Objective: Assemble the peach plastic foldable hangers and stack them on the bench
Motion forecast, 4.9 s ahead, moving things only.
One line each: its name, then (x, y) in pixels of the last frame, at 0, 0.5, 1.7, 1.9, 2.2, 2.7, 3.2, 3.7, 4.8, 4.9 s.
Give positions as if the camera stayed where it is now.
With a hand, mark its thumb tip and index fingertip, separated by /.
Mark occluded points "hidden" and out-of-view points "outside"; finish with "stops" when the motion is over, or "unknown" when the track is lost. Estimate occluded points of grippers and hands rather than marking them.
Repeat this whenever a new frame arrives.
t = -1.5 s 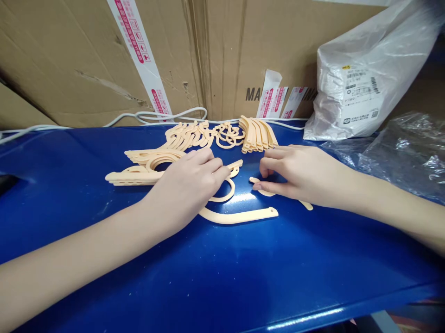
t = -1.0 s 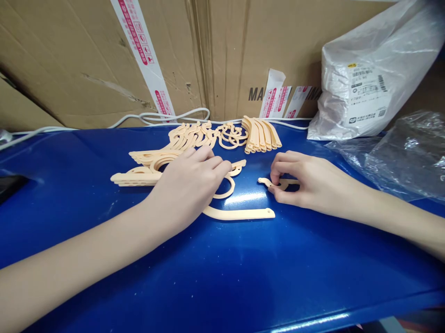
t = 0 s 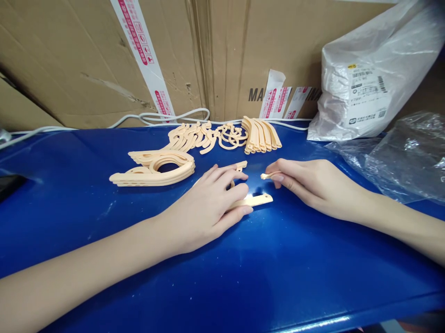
peach foldable hanger: (235, 191) (237, 187) (238, 190) (239, 190) (238, 191) (239, 192) (240, 193) (239, 194) (244, 192) (244, 193)
peach hanger end piece with clip: (280, 175) (282, 178) (278, 187) (278, 187) (278, 186) (277, 188) (277, 190) (276, 191) (283, 193) (285, 194)
left hand: (249, 208)/(239, 212) (250, 196)/(235, 206) (248, 200)/(242, 203) (249, 199)/(242, 204) (249, 199)/(242, 203) (249, 201)/(242, 205) (248, 200)/(243, 203) (249, 200)/(242, 206) (253, 202)/(245, 212) (253, 203)/(245, 212)
right hand: (275, 179)/(266, 182) (272, 181)/(281, 196) (269, 191)/(277, 197) (269, 194)/(278, 195) (268, 190)/(276, 196) (270, 193)/(278, 194) (271, 193)/(279, 192) (271, 194)/(278, 193) stops

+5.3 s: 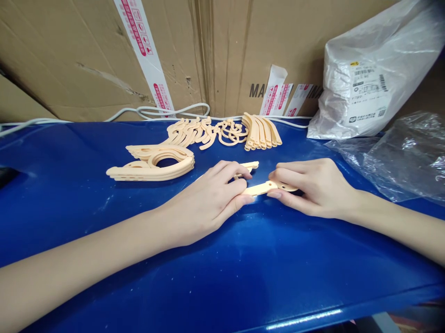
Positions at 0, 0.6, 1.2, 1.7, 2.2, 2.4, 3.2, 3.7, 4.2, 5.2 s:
peach foldable hanger: (245, 188) (244, 188) (233, 199) (231, 197) (230, 199) (230, 198) (227, 200) (229, 200) (247, 191) (254, 192)
peach hanger end piece with clip: (288, 187) (289, 189) (296, 201) (273, 191) (265, 200) (267, 197) (258, 214) (254, 206) (251, 199) (237, 197)
left hand: (253, 197)/(246, 205) (253, 198)/(245, 206) (227, 185)/(242, 185) (230, 176)/(240, 166) (230, 177)/(238, 165) (229, 176)/(237, 166) (230, 177)/(238, 167) (231, 179)/(238, 168) (220, 176)/(245, 171) (249, 209)/(252, 170)
right hand: (270, 191)/(277, 191) (270, 192)/(280, 194) (291, 209)/(296, 217) (292, 206)/(294, 221) (278, 234)/(282, 229) (278, 229)/(274, 220) (272, 246)/(256, 215) (276, 232)/(252, 231) (284, 182)/(263, 191) (269, 219)/(250, 188)

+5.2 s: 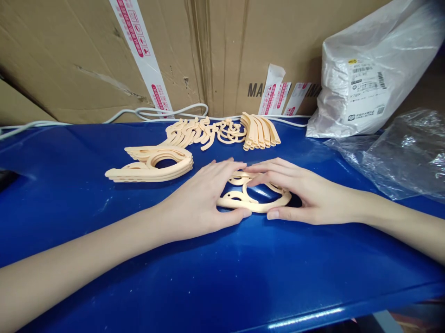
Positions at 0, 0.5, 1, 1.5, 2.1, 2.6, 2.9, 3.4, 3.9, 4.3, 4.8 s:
peach foldable hanger: (252, 192) (249, 183) (251, 183) (251, 183) (251, 185) (250, 181) (184, 138) (142, 154) (150, 156) stops
peach hanger end piece with clip: (235, 197) (236, 192) (238, 193) (237, 193) (237, 194) (239, 191) (168, 146) hidden hidden hidden hidden
left hand: (247, 209)/(250, 170) (243, 203)/(247, 163) (249, 209)/(248, 163) (244, 205)/(252, 163) (251, 213)/(253, 163) (249, 198)/(256, 159) (203, 157)/(188, 102) (124, 150)/(143, 115) (148, 162)/(151, 134) (146, 167)/(152, 135) (145, 165)/(153, 134)
right hand: (267, 219)/(248, 188) (270, 171)/(282, 181) (272, 169)/(287, 182) (272, 179)/(277, 190) (272, 177)/(278, 191) (284, 156)/(278, 186) (279, 163)/(270, 169) (275, 177)/(268, 178) (274, 179)/(267, 179) stops

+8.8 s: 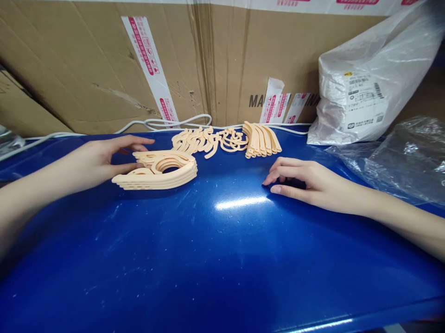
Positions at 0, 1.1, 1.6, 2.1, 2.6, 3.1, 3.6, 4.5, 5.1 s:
left hand: (145, 162)/(150, 146) (144, 161)/(146, 145) (142, 162)/(145, 146) (131, 154)/(133, 153) (132, 153)/(134, 151) (140, 149)/(136, 153) (159, 147)/(164, 138) (244, 203)/(244, 177) (244, 204)/(244, 178)
right hand: (273, 191)/(265, 188) (273, 192)/(265, 188) (273, 192)/(265, 189) (273, 192)/(265, 189) (273, 192)/(265, 189) (273, 192)/(265, 189) (273, 191)/(265, 189) (270, 193)/(252, 181) (285, 135)/(280, 128)

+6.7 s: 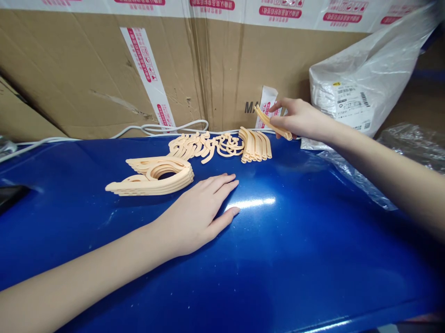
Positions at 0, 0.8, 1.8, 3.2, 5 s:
pair of curved peach hanger arms: (273, 124) (254, 200) (252, 199) (252, 200) (254, 202)
left hand: (240, 209)/(240, 184) (237, 205)/(238, 199) (234, 204)/(233, 201) (228, 206)/(223, 206) (232, 189)/(213, 188)
right hand: (269, 121)/(269, 115) (267, 210)/(253, 193) (260, 209)/(251, 192) (231, 143)/(230, 145) unknown

